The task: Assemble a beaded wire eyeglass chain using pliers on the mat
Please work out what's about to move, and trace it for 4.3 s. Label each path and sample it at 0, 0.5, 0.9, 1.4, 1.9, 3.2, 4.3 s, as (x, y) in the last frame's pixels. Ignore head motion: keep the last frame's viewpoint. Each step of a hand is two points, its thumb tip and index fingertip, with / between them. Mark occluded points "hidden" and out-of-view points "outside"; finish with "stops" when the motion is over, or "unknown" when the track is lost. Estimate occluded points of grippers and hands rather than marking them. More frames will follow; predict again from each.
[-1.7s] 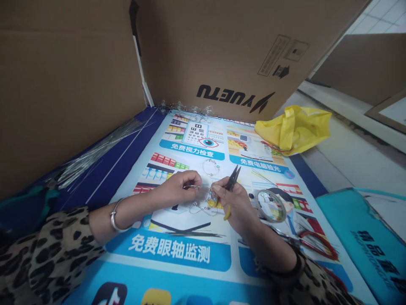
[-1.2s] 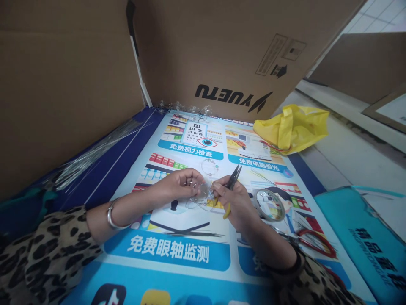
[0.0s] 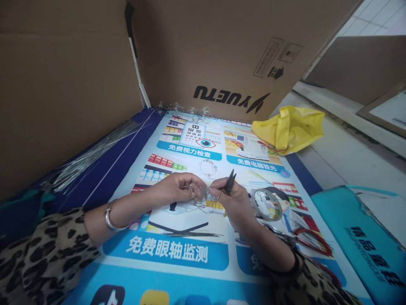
yellow-handled needle-nose pliers: (229, 186) (227, 188) (226, 193) (221, 201) (212, 207) (217, 201) (220, 198)
left hand: (197, 196)/(205, 188) (199, 191)/(203, 183) (198, 193)/(203, 184) (198, 195)/(203, 185) (197, 197)/(200, 191) (195, 191)/(199, 188) (194, 195)/(197, 194)
right hand: (210, 190)/(213, 189) (213, 187)/(213, 188) (215, 188)/(213, 191) (216, 194)/(206, 188) (207, 200)/(198, 182) (205, 199)/(205, 201) (206, 198)/(207, 200)

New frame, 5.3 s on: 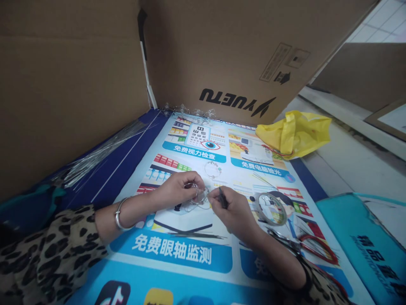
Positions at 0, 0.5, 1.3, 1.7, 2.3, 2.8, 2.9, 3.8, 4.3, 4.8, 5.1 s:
yellow-handled needle-nose pliers: (224, 200) (228, 196) (215, 218) (224, 209) (234, 192) (238, 186) (238, 187) (233, 187) (228, 195) (224, 196) (227, 194)
looped silver wire craft piece: (198, 195) (198, 199) (196, 202) (200, 198) (211, 197) (205, 194) (204, 193) (200, 187) (199, 186) (196, 183) (193, 182)
left hand: (198, 191)/(202, 190) (202, 196)/(203, 191) (202, 196)/(210, 195) (201, 213)/(214, 185) (208, 203)/(218, 185) (202, 181)/(208, 184) (201, 175)/(206, 186) (193, 166)/(195, 172) (191, 165)/(193, 171) (191, 166)/(190, 172) (185, 163)/(185, 169)
right hand: (214, 198)/(212, 200) (225, 199)/(221, 199) (208, 209)/(201, 206) (213, 202)/(208, 199) (216, 192)/(214, 188) (221, 188)/(220, 184) (220, 188)/(220, 184) (218, 187)/(217, 194) (218, 196)/(225, 200) stops

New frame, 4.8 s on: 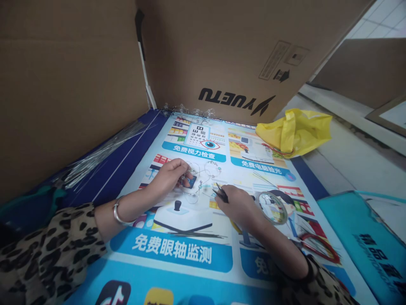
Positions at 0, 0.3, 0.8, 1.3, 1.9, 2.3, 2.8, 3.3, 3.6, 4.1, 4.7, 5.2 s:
yellow-handled needle-nose pliers: (223, 196) (227, 193) (235, 189) (219, 200) (216, 202) (232, 195) (224, 199) (239, 189) (233, 192) (227, 190) (212, 198) (210, 201)
short thin silver wire: hidden hidden hidden hidden hidden (212, 194) (208, 196) (210, 185) (206, 186) (203, 185) (203, 184) (200, 184)
left hand: (190, 165)/(189, 172) (185, 163)/(184, 169) (179, 165)/(183, 166) (179, 163)/(180, 165) (189, 170)/(194, 172) (204, 202)/(211, 194) (202, 197)/(207, 197) (199, 187)/(200, 191) (199, 182)/(198, 185) (198, 177)/(195, 180) (201, 180)/(198, 185) (199, 179)/(199, 184)
right hand: (218, 196)/(222, 201) (218, 193)/(223, 198) (218, 189)/(221, 196) (218, 199)/(215, 199) (222, 199)/(217, 201) (215, 198)/(217, 201) (214, 193)/(216, 199) (225, 181)/(220, 184) (214, 189)/(216, 188) (217, 195)/(215, 202) (205, 200)/(208, 207) (203, 215)/(202, 200)

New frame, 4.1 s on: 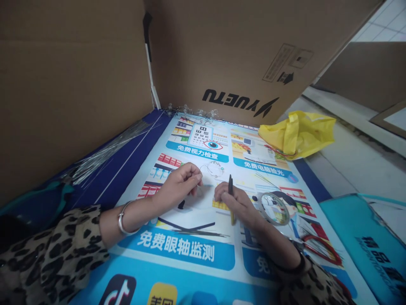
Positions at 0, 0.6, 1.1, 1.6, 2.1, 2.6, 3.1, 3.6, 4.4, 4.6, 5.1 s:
yellow-handled needle-nose pliers: (231, 190) (216, 197) (214, 200) (224, 187) (220, 190) (222, 188) (221, 188) (216, 180) (211, 181) stops
looped silver wire craft piece: (195, 185) (195, 185) (195, 185) (195, 185) (195, 185) (195, 185) (195, 185) (191, 184) (187, 191) (184, 194) (182, 196)
short thin silver wire: (207, 185) (207, 183) (204, 183) (205, 172) (207, 180) hidden hidden hidden hidden hidden hidden
left hand: (203, 176)/(200, 179) (206, 179)/(203, 184) (204, 178)/(204, 183) (200, 169)/(198, 175) (205, 183)/(202, 188) (185, 154)/(183, 158) (183, 172)/(183, 166) (184, 171)/(186, 166) (187, 172)/(185, 174) (187, 172)/(186, 175) (188, 170)/(189, 174)
right hand: (220, 194)/(219, 201) (210, 199)/(212, 206) (207, 213)/(206, 199) (218, 192)/(217, 181) (215, 195)/(215, 189) (217, 192)/(217, 192) (216, 191)/(217, 191) (211, 183)/(214, 182) stops

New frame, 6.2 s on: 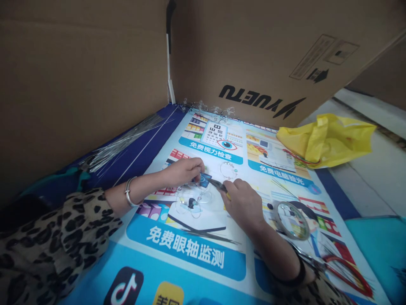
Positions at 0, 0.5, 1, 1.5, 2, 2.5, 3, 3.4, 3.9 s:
looped silver wire craft piece: (193, 196) (192, 196) (193, 196) (195, 198) (199, 199) (205, 195) stops
left hand: (201, 170)/(204, 174) (199, 171)/(203, 175) (198, 173)/(203, 176) (198, 174)/(203, 176) (198, 189)/(203, 181) (201, 181)/(204, 180) stops
right hand: (222, 190)/(226, 188) (225, 190)/(228, 188) (226, 191)/(228, 189) (227, 189)/(229, 186) (227, 190)/(229, 187) (229, 188)/(231, 185) (234, 185)/(235, 184) (238, 185)/(236, 181) (241, 183)/(236, 177)

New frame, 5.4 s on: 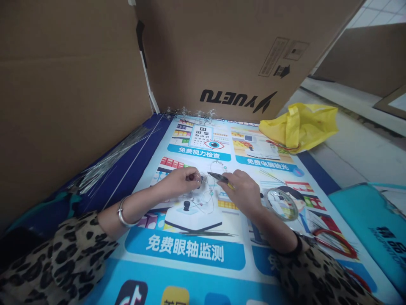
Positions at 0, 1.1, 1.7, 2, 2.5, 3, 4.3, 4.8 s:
yellow-handled needle-nose pliers: (221, 178) (221, 178) (222, 180) (220, 179) (217, 185) (218, 184) (217, 185) (215, 187)
looped silver wire craft piece: (201, 192) (199, 194) (198, 191) (198, 189) (197, 191) (197, 192) (196, 196) (196, 199)
left hand: (200, 185)/(200, 185) (203, 185)/(201, 189) (197, 180)/(197, 183) (197, 176)/(195, 180) (196, 178)/(195, 182) (196, 180)/(196, 184) (199, 183)/(198, 186) (199, 185)/(197, 190)
right hand: (221, 181)/(224, 177) (220, 183)/(222, 178) (221, 183)/(222, 178) (223, 182)/(222, 179) (224, 186)/(219, 181) (224, 186)/(220, 180) (221, 188)/(219, 187) (223, 190)/(221, 187)

